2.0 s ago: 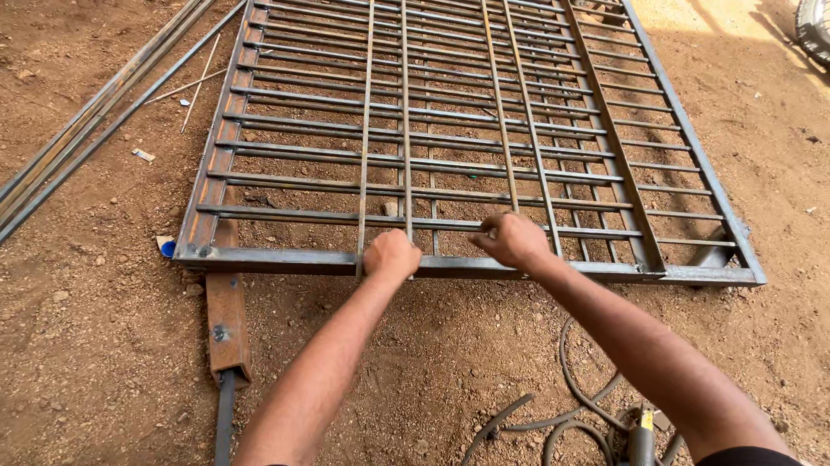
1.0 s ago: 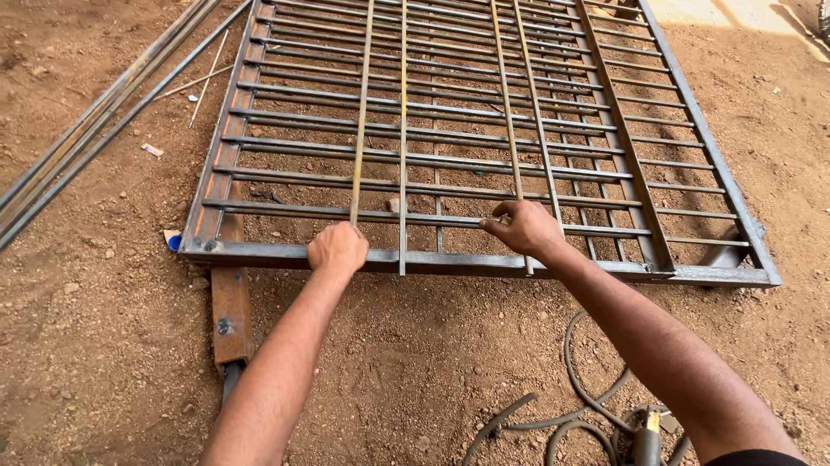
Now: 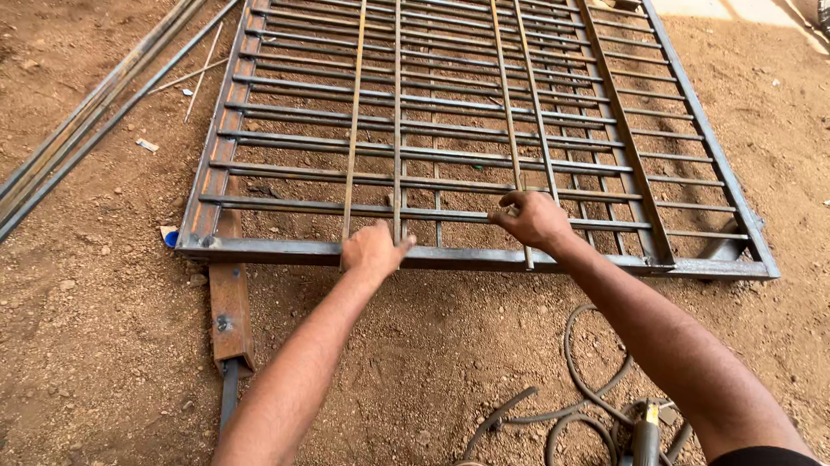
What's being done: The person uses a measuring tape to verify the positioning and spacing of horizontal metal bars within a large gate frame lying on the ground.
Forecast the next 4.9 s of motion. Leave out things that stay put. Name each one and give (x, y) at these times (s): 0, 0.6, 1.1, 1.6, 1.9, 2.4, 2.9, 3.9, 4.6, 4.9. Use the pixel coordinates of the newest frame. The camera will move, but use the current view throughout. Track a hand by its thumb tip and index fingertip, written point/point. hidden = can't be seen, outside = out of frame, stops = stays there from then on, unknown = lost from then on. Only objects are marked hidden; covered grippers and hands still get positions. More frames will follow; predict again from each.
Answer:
blue tape measure: (511, 211) (523, 213) (523, 209) (536, 210) (558, 212) (516, 224) (366, 214) (361, 202) (363, 208) (355, 210)
grey metal rod: (397, 126) (394, 128) (399, 129) (396, 125) (396, 128) (397, 156) stops
left hand: (410, 246)/(381, 236) (394, 247)/(387, 253) (406, 250)/(383, 258) (403, 243)/(381, 252) (396, 244)/(382, 249) (526, 226)/(514, 188) (372, 221)/(372, 201) (375, 205)/(370, 202) (374, 213)/(363, 207) (365, 214)/(358, 211)
right hand: (490, 218)/(503, 207) (507, 216)/(513, 208) (507, 215)/(515, 205) (519, 215)/(529, 206) (537, 213)/(546, 205) (527, 207)/(513, 214) (619, 201)/(607, 204) (574, 234)/(567, 233) (572, 248)/(575, 243) (566, 244)/(567, 238)

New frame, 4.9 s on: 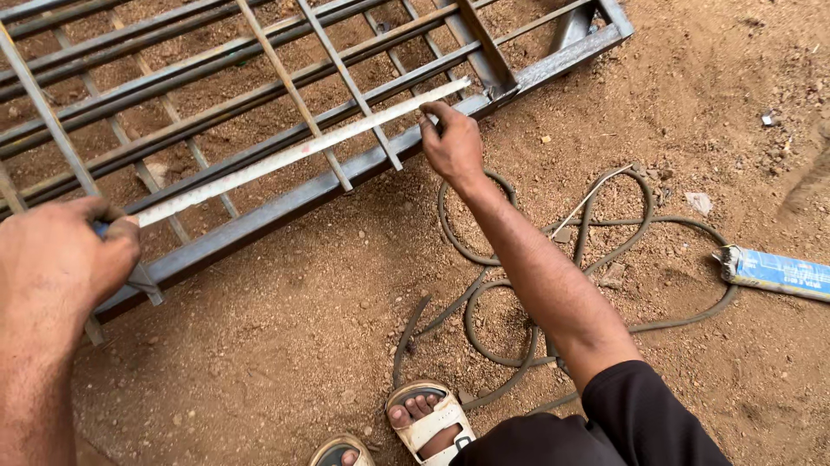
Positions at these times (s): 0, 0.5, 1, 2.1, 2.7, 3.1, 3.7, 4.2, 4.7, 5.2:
blue tape measure: (104, 228) (115, 231) (131, 223) (178, 212) (165, 211) (165, 213) (133, 208) (415, 165) (512, 164) (505, 87)
grey metal rod: (350, 85) (350, 85) (351, 95) (297, 123) (357, 115) (360, 115) (356, 62) stops
left hand: (122, 226)/(114, 221) (134, 228)/(118, 221) (147, 222)/(127, 210) (178, 213)/(161, 214) (173, 215)/(155, 208) (169, 214)/(154, 210) (166, 211)/(152, 198) (428, 160)/(415, 160) (424, 165)/(420, 160) (366, 171)/(352, 169)
right hand: (423, 120)/(423, 109) (425, 124)/(425, 110) (397, 156)/(415, 157) (400, 156)/(405, 154) (399, 150)/(405, 151) (402, 152)/(406, 154) (469, 80)/(495, 68) (432, 136)/(409, 133) (496, 136)/(489, 145) (485, 101)/(498, 93)

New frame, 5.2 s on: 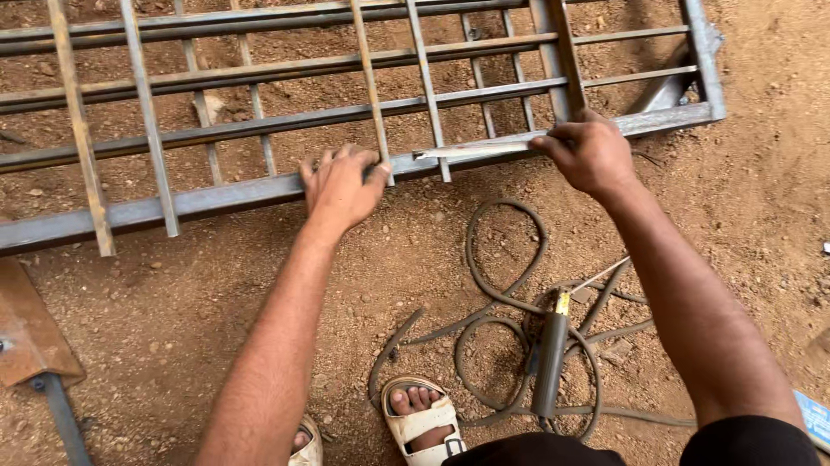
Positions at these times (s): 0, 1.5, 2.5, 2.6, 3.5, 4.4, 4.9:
blue tape measure: (560, 144) (531, 137) (530, 134) (532, 129) (405, 138) (391, 131) (384, 137)
rusty brown metal rod: (80, 129) (80, 129) (80, 129) (80, 129) (16, 112) (34, 176) (34, 176)
rusty brown metal rod: (372, 91) (377, 101) (378, 100) (195, 101) stops
left hand: (389, 173)/(377, 164) (397, 181)/(380, 173) (401, 177)/(386, 171) (401, 170)/(384, 162) (133, 173)/(132, 172) (200, 231)/(165, 190) (210, 229)/(177, 189)
right hand: (535, 149)/(551, 146) (506, 139)/(522, 130) (508, 134)/(526, 128) (512, 127)/(527, 125) (374, 135)/(399, 134) (356, 138)/(388, 126) (348, 145)/(380, 137)

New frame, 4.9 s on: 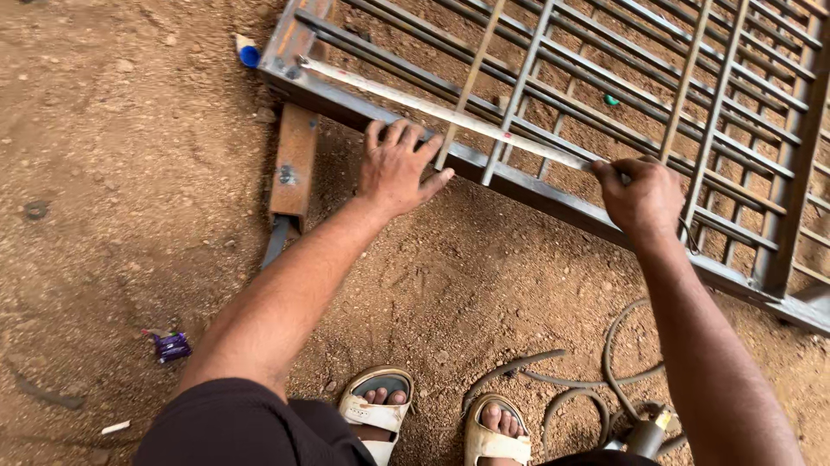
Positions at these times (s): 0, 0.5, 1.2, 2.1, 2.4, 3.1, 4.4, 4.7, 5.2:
blue tape measure: (620, 176) (618, 178) (612, 180) (667, 176) (804, 247) (714, 233) (690, 203) (665, 204) (527, 112)
left hand: (449, 177)/(435, 138) (450, 176)/(433, 138) (447, 144)/(431, 144) (461, 153)/(436, 122) (462, 155)/(448, 153) (452, 156)/(438, 158) (732, 222)/(694, 190) (669, 222)/(685, 174) (513, 117)/(509, 102)
right hand: (592, 169)/(608, 175) (590, 168)/(606, 177) (583, 171)/(598, 183) (643, 163)/(638, 173) (780, 238)/(787, 250) (692, 227)/(704, 230) (709, 203)/(700, 196) (712, 196)/(696, 194) (705, 221)/(708, 226)

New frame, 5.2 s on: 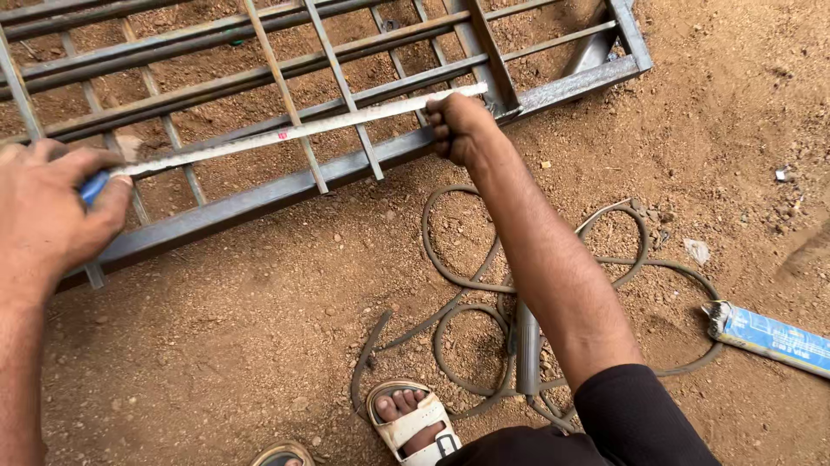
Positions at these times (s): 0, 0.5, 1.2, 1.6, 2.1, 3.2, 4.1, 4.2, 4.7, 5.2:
blue tape measure: (95, 186) (116, 185) (115, 192) (115, 189) (122, 193) (123, 194) (129, 195) (126, 193) (122, 197) (397, 154)
grey metal rod: (345, 89) (345, 89) (345, 89) (335, 97) (329, 103) (318, 97) (306, 102) (303, 103) (274, 130) (274, 130)
left hand: (114, 187)/(101, 170) (130, 188)/(113, 165) (135, 189)/(109, 169) (137, 191)/(117, 173) (144, 189)/(124, 166) (147, 194)/(124, 174) (152, 193)/(131, 173) (149, 194)/(133, 176) (135, 194)/(130, 183) (406, 148)/(402, 151)
right hand: (432, 104)/(432, 111) (425, 114)/(426, 118) (409, 131)/(411, 139) (369, 175)/(374, 196) (358, 181)/(382, 181) (361, 173)/(377, 179) (360, 173)/(373, 179) (360, 172)/(374, 178) (397, 129)/(405, 148) (421, 137)/(388, 129)

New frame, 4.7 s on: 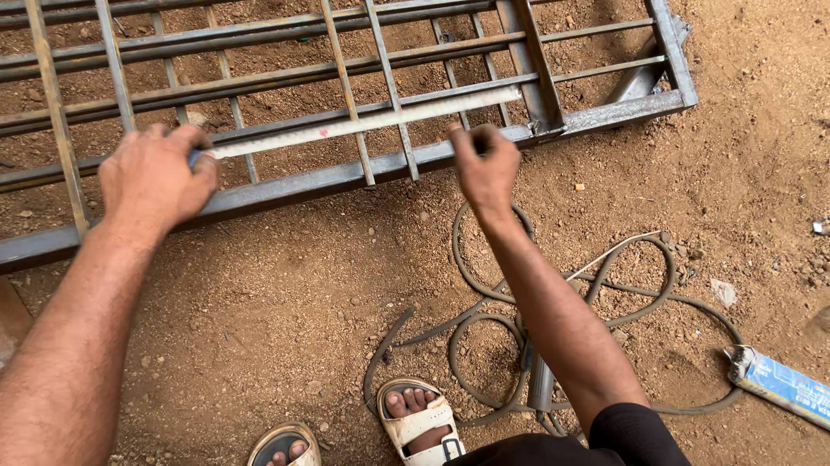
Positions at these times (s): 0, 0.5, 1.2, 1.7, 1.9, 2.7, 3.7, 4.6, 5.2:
blue tape measure: (196, 159) (456, 149) (474, 131) (468, 131) (465, 129) (464, 128) (464, 126) (514, 79) (413, 115)
rusty brown metal rod: (348, 92) (348, 92) (348, 92) (362, 99) (358, 96) (357, 95) (356, 97) (307, 82) (307, 82)
left hand: (208, 158)/(204, 148) (466, 144)/(460, 147) (393, 170)/(369, 160) (382, 162)/(365, 159) (380, 165)/(370, 170) stops
right hand: (456, 127)/(460, 146) (487, 132)/(451, 124) (457, 134)/(472, 128) (450, 135)/(468, 130) (448, 135)/(468, 133) (446, 134)/(465, 133) (448, 132)/(466, 129) (471, 83)/(499, 76) (388, 129)/(412, 112)

